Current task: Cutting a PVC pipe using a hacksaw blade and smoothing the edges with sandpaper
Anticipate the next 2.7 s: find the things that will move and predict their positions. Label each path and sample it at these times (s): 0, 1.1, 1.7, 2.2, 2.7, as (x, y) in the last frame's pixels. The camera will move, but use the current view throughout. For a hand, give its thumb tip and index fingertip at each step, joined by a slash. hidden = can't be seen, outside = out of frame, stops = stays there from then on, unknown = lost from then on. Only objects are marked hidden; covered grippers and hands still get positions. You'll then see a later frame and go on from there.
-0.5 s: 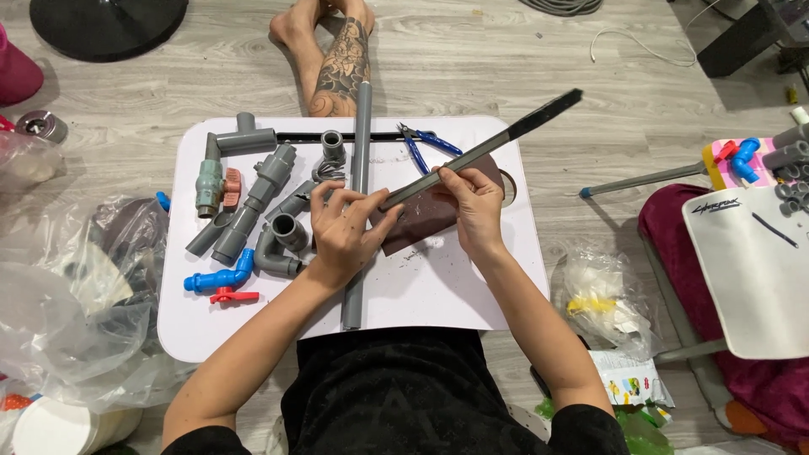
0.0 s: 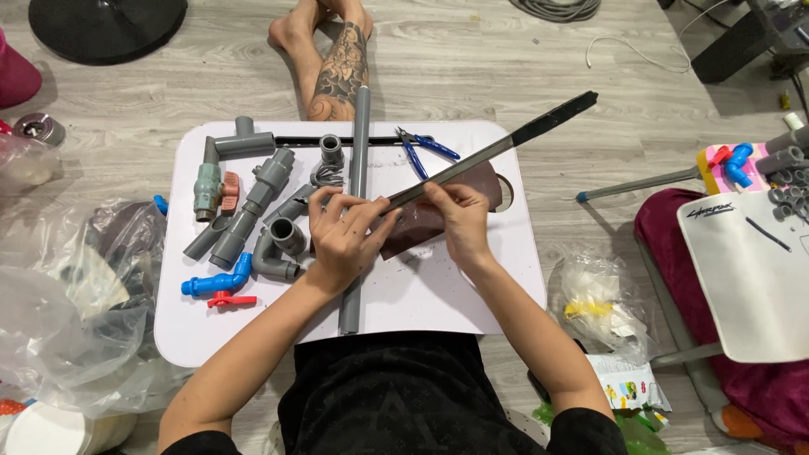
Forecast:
hacksaw blade with black taped handle: (490, 150) (385, 107) (381, 115) (350, 129) (264, 125)
short gray PVC pipe piece: (399, 200) (393, 223) (393, 225) (385, 233) (385, 233)
left hand: (397, 203)/(391, 197) (390, 198)/(401, 193) (396, 198)/(390, 195) (383, 187)/(380, 194) (333, 165)/(332, 176)
right hand: (428, 185)/(430, 188) (414, 207)/(413, 205) (412, 209)/(410, 206) (405, 221)/(401, 218) (416, 216)/(415, 213)

